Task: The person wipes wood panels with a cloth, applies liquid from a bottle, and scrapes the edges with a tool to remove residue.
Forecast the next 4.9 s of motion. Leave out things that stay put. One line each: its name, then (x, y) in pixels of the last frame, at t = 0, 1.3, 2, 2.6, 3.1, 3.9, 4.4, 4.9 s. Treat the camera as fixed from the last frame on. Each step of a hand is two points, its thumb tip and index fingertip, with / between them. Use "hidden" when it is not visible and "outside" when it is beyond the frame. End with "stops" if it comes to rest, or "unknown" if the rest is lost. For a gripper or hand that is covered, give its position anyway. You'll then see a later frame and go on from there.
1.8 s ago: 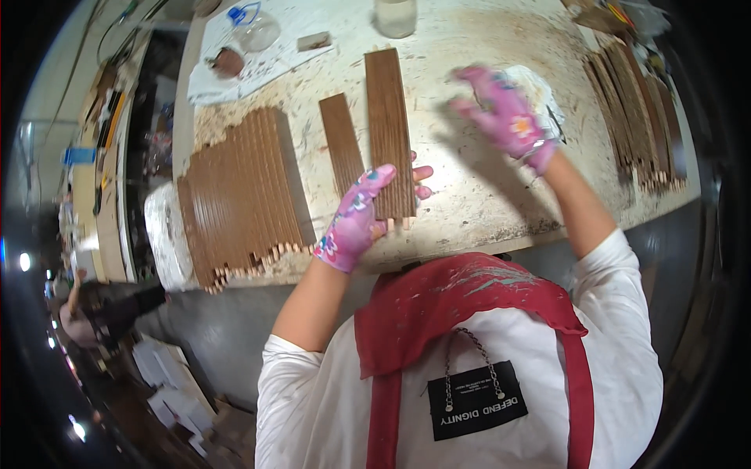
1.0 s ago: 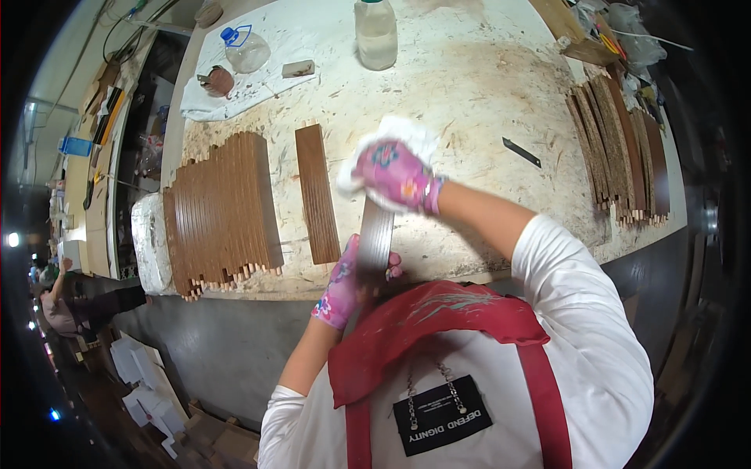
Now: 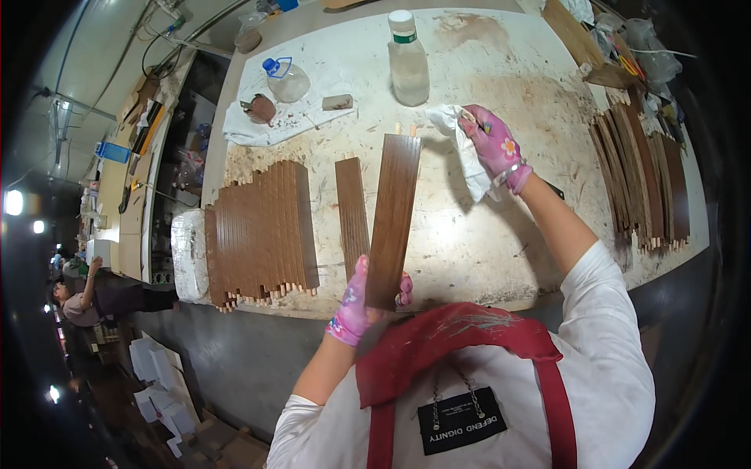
brown wood panel with dowels: (393, 218) (389, 199) (420, 205) (428, 199) (423, 189) (567, 147) (581, 179) (581, 179)
white wiping cloth: (465, 150) (476, 188) stops
left hand: (358, 252)/(401, 272) (362, 242)/(408, 244) (415, 272)/(395, 225) (397, 237)/(415, 222) (402, 244)/(411, 230) (436, 234)/(440, 217) (382, 221)/(381, 202) (357, 272)/(334, 233)
right hand: (461, 118)/(458, 114) (387, 238)/(393, 205) (427, 180)/(410, 154) (455, 140)/(426, 131) (427, 190)/(419, 174) (567, 177)/(579, 157) (625, 164)/(647, 146) (628, 161)/(645, 140)

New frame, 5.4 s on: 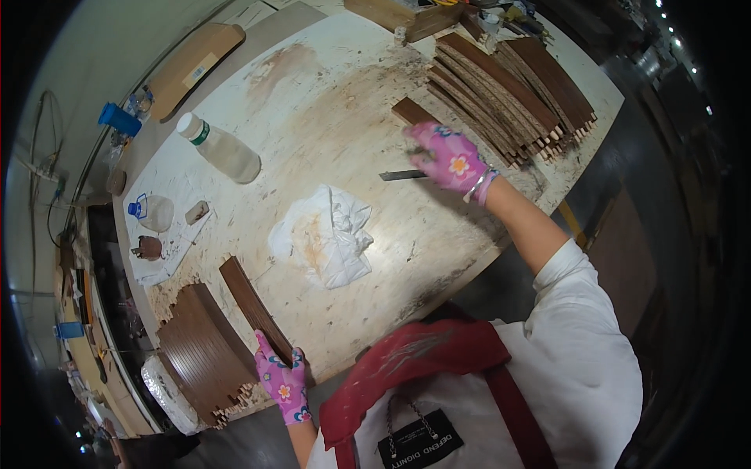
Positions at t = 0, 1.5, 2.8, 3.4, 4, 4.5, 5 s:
brown wood panel with dowels: (413, 114) (320, 310) (297, 290) stops
white wiping cloth: (323, 236) (263, 265) hidden (313, 118) (314, 194) (314, 193) (284, 162)
clear bottle with green label: (223, 150) (223, 150) (223, 150) (265, 137) (214, 185) (224, 187) (244, 168)
left hand: (296, 354)/(255, 332) (324, 322)/(298, 301) (222, 202)/(201, 185) (270, 153)/(255, 114) (214, 179)/(236, 152) (229, 181)/(240, 168) (238, 182)/(238, 153)
right hand: (416, 154)/(411, 124) (289, 275)/(277, 260) (165, 125)/(163, 103) (319, 82)/(315, 93) (329, 167)/(307, 166) (331, 158)/(308, 165) (307, 119)/(276, 128)

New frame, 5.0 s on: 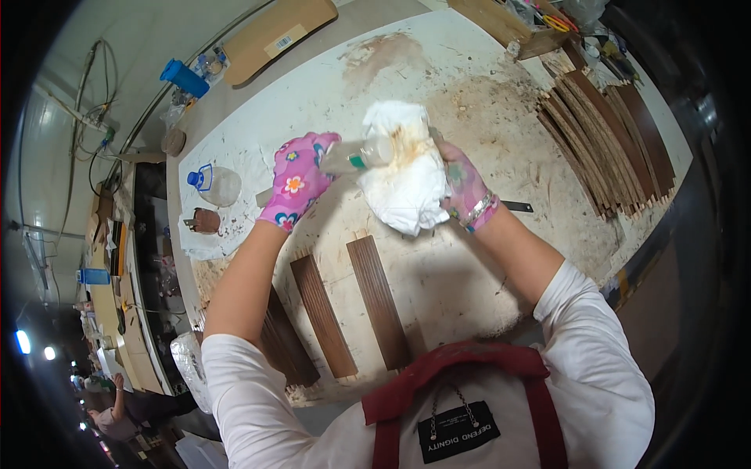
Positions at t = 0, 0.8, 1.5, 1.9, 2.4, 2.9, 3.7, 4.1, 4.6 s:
white wiping cloth: (402, 168) (359, 207) (362, 210) (356, 209) (363, 185) (361, 204) (358, 206) (388, 173) (388, 173)
clear bottle with green label: (344, 158) (326, 123) stops
left hand: (330, 171)/(335, 139) (390, 321)/(393, 303) (404, 336)/(409, 316) (406, 334)/(412, 317) (402, 336)/(409, 315) (404, 336)/(410, 318) (394, 334)/(402, 319) (389, 347)/(372, 321) (340, 348)/(313, 324)
right hand: (431, 123)/(394, 124) (378, 233)/(377, 213) (373, 230)/(368, 222) (367, 233)/(365, 224) (367, 207)/(365, 197) (371, 231)/(369, 223) (357, 218)/(356, 213) (393, 313)/(388, 270) (414, 315)/(400, 292)

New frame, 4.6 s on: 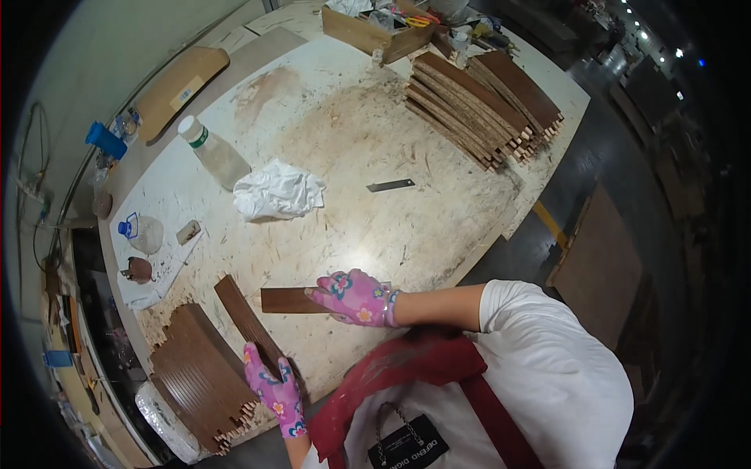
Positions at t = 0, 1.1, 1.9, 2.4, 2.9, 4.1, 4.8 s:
brown wood panel with dowels: (299, 301) (427, 153) (427, 153) (427, 153) (427, 153) (427, 153) hidden
brown wood panel with dowels: (248, 325) (286, 297) (281, 306) (279, 303) (257, 275) (253, 285) (429, 129)
white wiping cloth: (279, 191) (266, 194) (272, 201) (320, 171) (266, 323) (280, 203) (280, 203)
left hand: (282, 362)/(249, 345) (311, 352)/(265, 339) (313, 344)/(285, 341) (312, 348)/(276, 338) (309, 357)/(308, 343) (303, 352)/(287, 328) (251, 390)/(215, 376)
right hand: (335, 310)/(315, 292) (288, 224)/(274, 195) (284, 223)/(282, 212) (305, 171)/(310, 149) (294, 360)/(279, 349) (268, 333)/(270, 265) (446, 157)/(450, 130)

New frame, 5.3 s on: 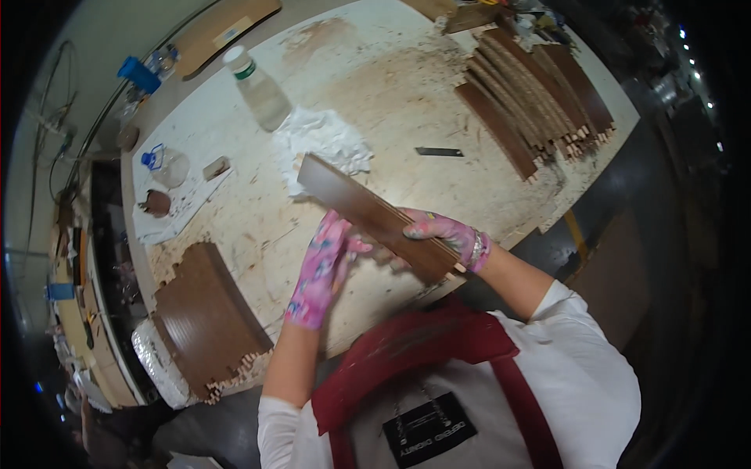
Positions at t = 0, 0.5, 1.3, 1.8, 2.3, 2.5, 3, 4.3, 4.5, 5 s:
brown wood panel with dowels: (375, 218) (442, 147) (495, 126) stops
brown wood panel with dowels: (238, 295) (238, 295) (240, 283) (299, 266) (320, 262) (305, 274) (308, 270) (253, 270) (251, 263) (251, 259)
white wiping cloth: (323, 145) (323, 145) (309, 156) (333, 154) (347, 137) (325, 141) (299, 182) (327, 169) stops
dark metal scraper blade: (439, 151) (439, 151) (439, 151) (439, 151) (439, 151) hidden hidden (423, 148) (427, 154) (421, 135)
left hand: (348, 246)/(335, 216) (317, 236)/(295, 210) (253, 335)/(228, 315) (277, 313)/(297, 306) (302, 297)/(345, 282) (303, 297)/(348, 282) (312, 288)/(342, 269) (256, 276)/(282, 255) (243, 277)/(276, 258) (241, 256)/(275, 229)
right hand: (410, 227)/(374, 213) (461, 199)/(476, 150) (309, 218)/(297, 174) (326, 187)/(322, 164) (351, 170)/(345, 152) (331, 162)/(324, 139) (317, 196)/(298, 185) (433, 141)/(432, 128) (449, 151)/(447, 142) (443, 140)/(442, 135)

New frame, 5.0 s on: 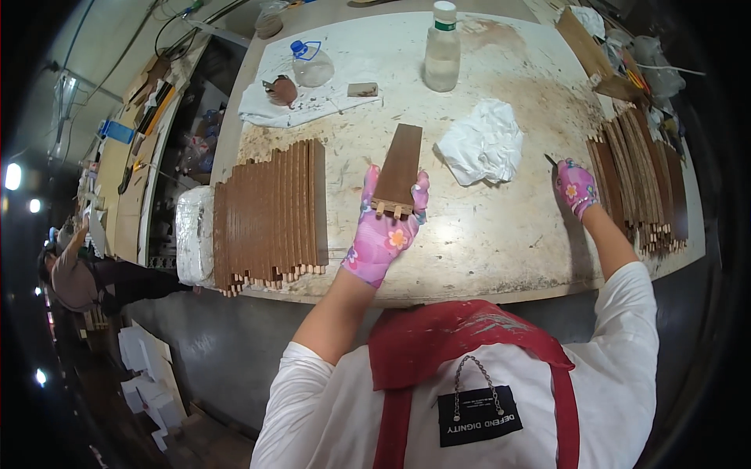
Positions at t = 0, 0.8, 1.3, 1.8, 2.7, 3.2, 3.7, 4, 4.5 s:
brown wood panel with dowels: (399, 170) (414, 164) (414, 163) (417, 165) (398, 199) (413, 220) (408, 212) (395, 195) (385, 157)
white wiping cloth: (481, 143) (481, 143) (481, 143) (481, 143) (481, 143) (481, 143) (481, 143) (481, 143) (390, 206)
dark metal scraper blade: (552, 162) (398, 202) (403, 207) (408, 206) (541, 155) (520, 159) (527, 146) (531, 152) (522, 154)
left hand: (368, 168)/(414, 163) (387, 172)/(412, 176) (391, 170)/(416, 183) (393, 171)/(426, 176) (364, 217)/(404, 230) (400, 246)/(411, 228) (395, 247)/(399, 225) (385, 229)/(389, 206) (385, 230)/(396, 216)
right hand: (562, 177)/(563, 172) (416, 206)/(401, 187) (433, 217)/(407, 191) (441, 220)/(418, 195) (545, 162)/(541, 164) (529, 169)/(526, 167) (534, 156)/(535, 157) (535, 153)/(543, 135) (407, 223)/(400, 199)

